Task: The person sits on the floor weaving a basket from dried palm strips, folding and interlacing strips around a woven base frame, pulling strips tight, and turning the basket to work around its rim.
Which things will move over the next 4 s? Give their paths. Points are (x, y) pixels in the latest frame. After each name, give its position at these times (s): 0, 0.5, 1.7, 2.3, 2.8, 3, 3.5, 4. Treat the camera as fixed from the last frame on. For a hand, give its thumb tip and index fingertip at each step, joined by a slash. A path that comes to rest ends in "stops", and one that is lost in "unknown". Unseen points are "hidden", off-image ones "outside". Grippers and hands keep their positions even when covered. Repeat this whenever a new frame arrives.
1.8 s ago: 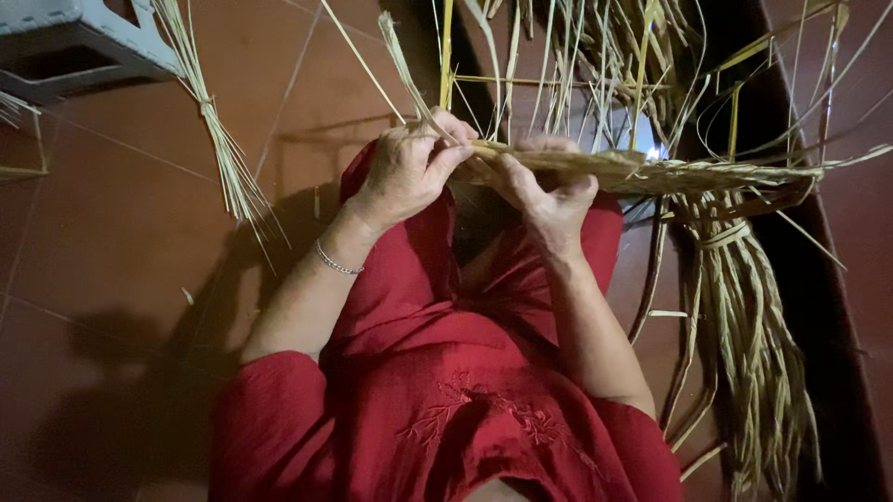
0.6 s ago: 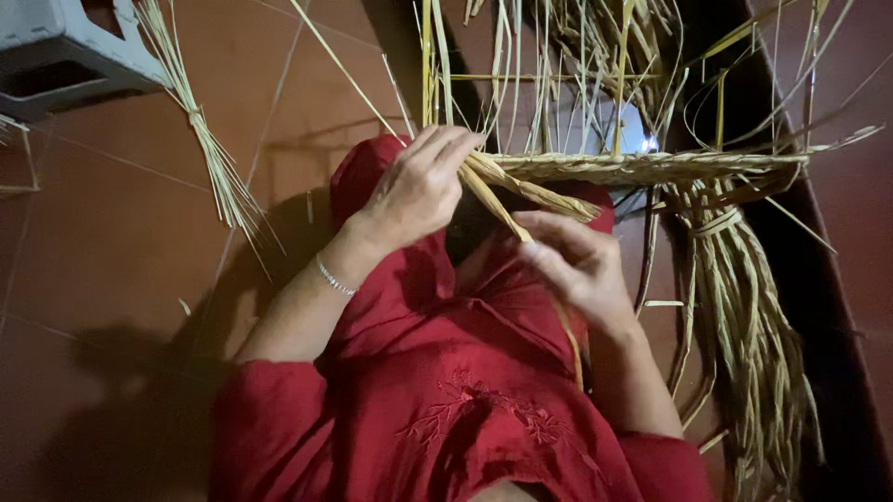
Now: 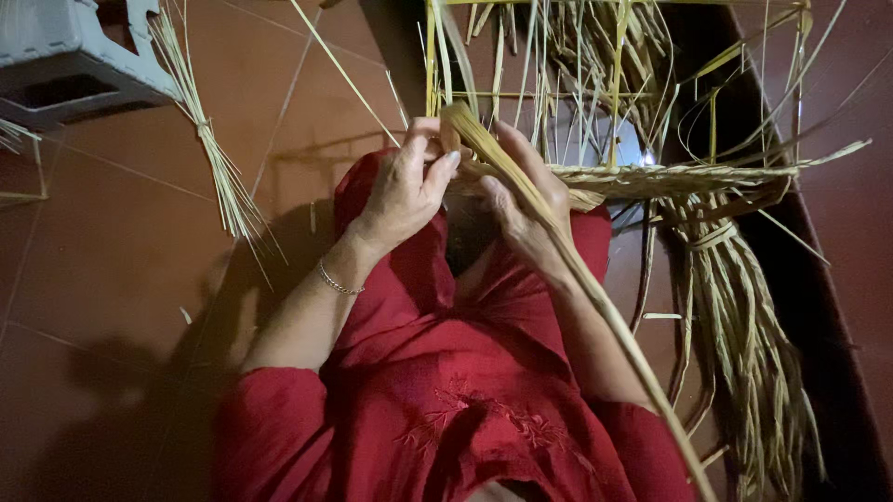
left hand: (454, 151)/(449, 131) (474, 181)/(480, 158) (477, 164)/(491, 159) (475, 166)/(473, 143) (493, 180)/(502, 166) (500, 178)/(505, 167) (501, 158)/(492, 157) (513, 148)/(515, 140)
right hand: (486, 182)/(501, 132) (479, 206)/(476, 187) (536, 217)/(550, 205) (508, 182)/(522, 139) (506, 196)/(503, 178) (529, 167)/(549, 146) (531, 178)/(560, 189) (542, 207)/(570, 201)

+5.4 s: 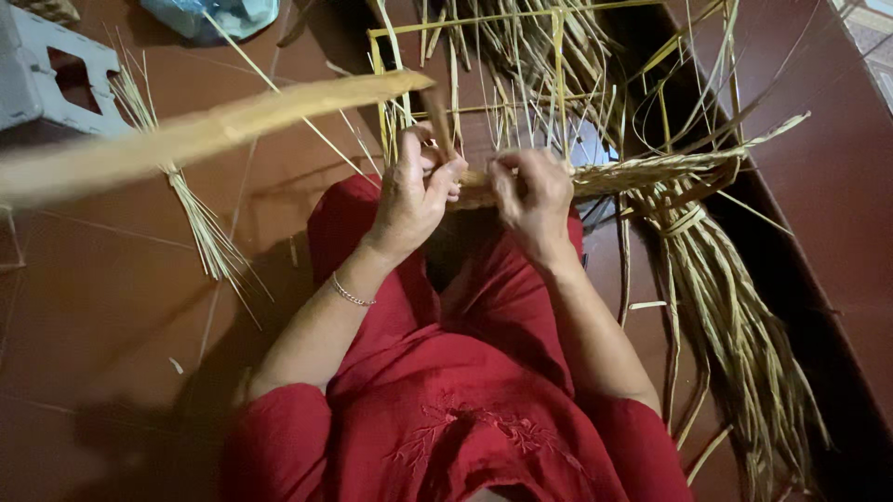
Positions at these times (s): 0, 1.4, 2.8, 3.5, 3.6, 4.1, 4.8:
partly woven basket: (572, 165) (562, 177) (553, 172) (564, 183) (564, 191) stops
tapered dried palm strip: hidden (657, 325) (645, 346) (622, 330) (614, 329) (563, 295) (570, 294)
left hand: (459, 164)/(444, 140) (479, 163)/(462, 119) (496, 185)/(500, 174) (509, 170)/(503, 168) (503, 177)/(498, 174) (485, 188)/(481, 185) (486, 184)/(481, 183)
right hand: (493, 166)/(497, 162) (530, 237)/(529, 206) (539, 185)/(545, 161) (525, 199)/(548, 204) (530, 213)/(552, 221) (665, 277)/(679, 278) (702, 295)/(713, 291)

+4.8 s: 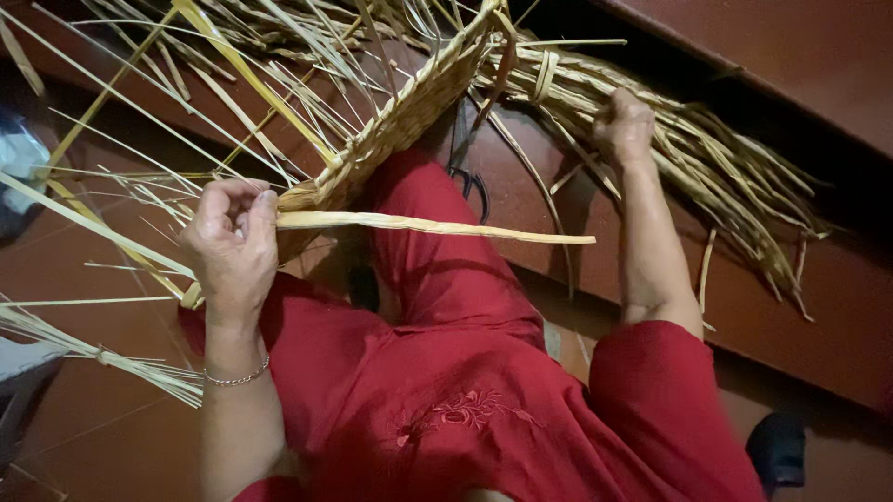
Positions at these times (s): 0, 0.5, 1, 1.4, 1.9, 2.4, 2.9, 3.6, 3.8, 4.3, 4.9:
partly woven basket: (349, 146) (344, 137) (325, 124) (323, 114) (330, 108) (324, 107) (320, 105) (315, 107) (322, 106) (338, 114) (336, 114)
long dried palm strip: (656, 146) (607, 141) (478, 139) (453, 85) (472, 99) (461, 90) (456, 93) (464, 110) (473, 102) (481, 138) (504, 173)
tapered dried palm strip: (433, 226) (385, 200) hidden hidden hidden (400, 240) (407, 63) (289, 7) outside (453, 98) (400, 24)
left hand: (268, 192)/(261, 195) (280, 189)/(272, 185) (302, 195)/(292, 196) (309, 187)/(302, 186) (292, 146)/(285, 149) (290, 145)/(295, 131) (302, 142)/(294, 125) (311, 145)/(296, 137) (307, 130)/(304, 131) (300, 121)/(287, 135) (317, 126)/(319, 118)
right hand: (601, 109)/(605, 100) (546, 122)/(544, 116) (323, 169)/(336, 154) (305, 163)/(319, 132) (320, 161)/(323, 139) (349, 197)/(310, 181) (319, 124)/(287, 87) (320, 122)/(289, 94) (317, 100)/(313, 84) (350, 143)/(339, 158) (400, 155)/(386, 125)

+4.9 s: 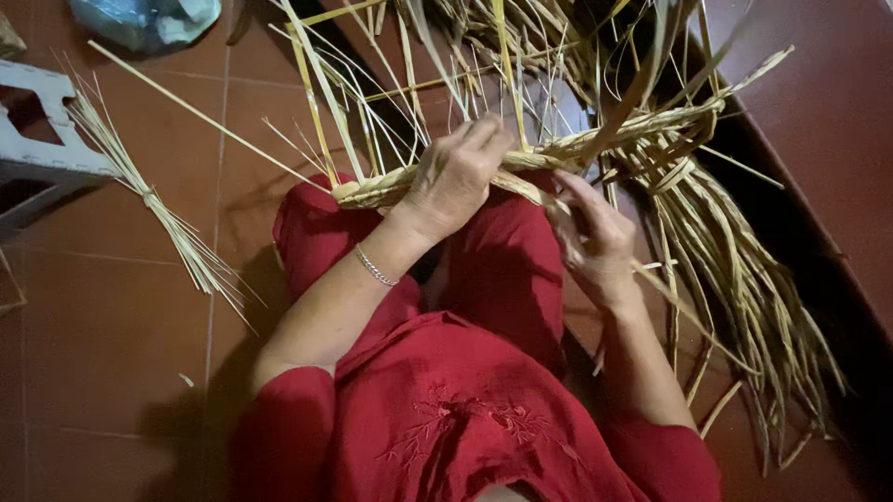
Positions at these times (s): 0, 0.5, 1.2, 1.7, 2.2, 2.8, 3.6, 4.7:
long dried palm strip: (642, 272) (734, 199) (644, 45) outside (435, 40) (471, 26) (507, 42) (500, 83)
tapered dried palm strip: (628, 105) (617, 83) hidden hidden hidden hidden hidden hidden
left hand: (494, 142)/(505, 137) (491, 157)/(509, 138) (488, 144)/(491, 106) (486, 123)/(497, 99) (491, 136)/(481, 93) (505, 152)/(501, 140) (491, 158)/(497, 149) (342, 177)/(312, 173)
right hand: (549, 204)/(559, 175) (567, 165)/(562, 169) (519, 98)/(515, 59) (531, 82)/(529, 61) (476, 47)/(495, 38) (537, 65)/(521, 53) (573, 87)/(555, 70) (573, 135)/(570, 145)

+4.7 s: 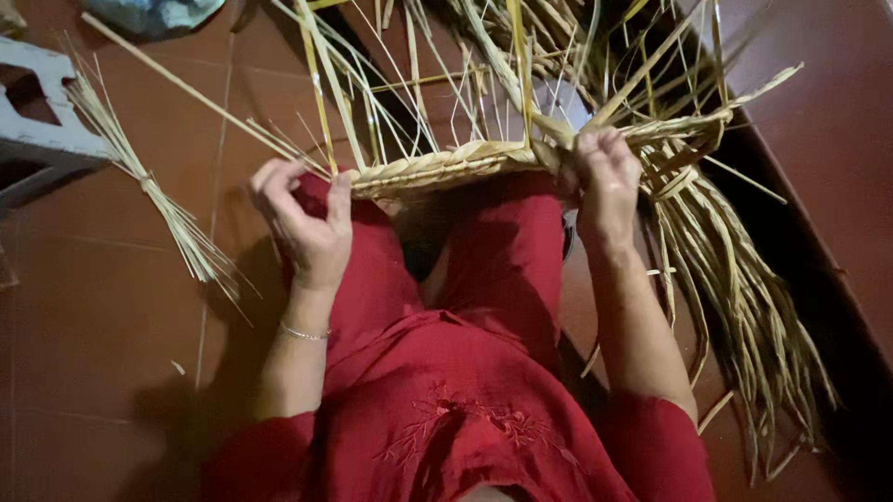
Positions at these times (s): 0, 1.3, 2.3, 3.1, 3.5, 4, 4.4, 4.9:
partly woven basket: (523, 142) (471, 135) (473, 136) (472, 122) (474, 131) (472, 131) (478, 128) (481, 134)
long dried palm strip: (509, 81) (558, 181) (705, 252) (643, 150) (640, 140) (652, 155) hidden hidden
left hand: (345, 172)/(315, 167) (265, 108)/(274, 133) (264, 104)/(275, 125) (436, 154)/(434, 106) (440, 155)/(443, 134) (437, 143)/(443, 132) (455, 156)/(479, 130) (485, 155)/(482, 140)
right hand: (582, 137)/(578, 147) (601, 225)/(581, 214) (842, 322)/(847, 287) (486, 157)/(491, 151) (490, 171)/(510, 175) (491, 227)/(496, 227) (566, 167)/(569, 137) (557, 178)/(566, 175)

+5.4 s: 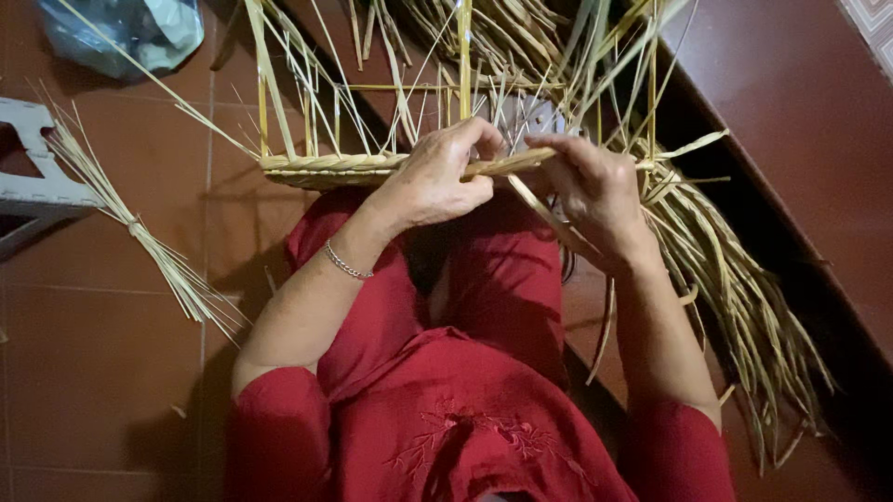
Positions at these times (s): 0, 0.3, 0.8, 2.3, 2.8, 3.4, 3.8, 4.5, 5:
left hand: (481, 178)/(489, 148) (485, 183)/(488, 150) (498, 190)/(486, 172) (487, 143)/(478, 132) (483, 153)/(507, 150) (492, 170)/(513, 166) (515, 207)/(517, 187) (500, 192)/(497, 182) (513, 144)/(505, 143)
right hand: (539, 158)/(528, 142) (534, 164)/(532, 143) (550, 173)/(557, 170) (519, 198)/(541, 201) (536, 229)/(550, 220) (573, 213)/(597, 202) (566, 202)/(576, 185) (532, 162)/(560, 170) (537, 189)/(559, 204)

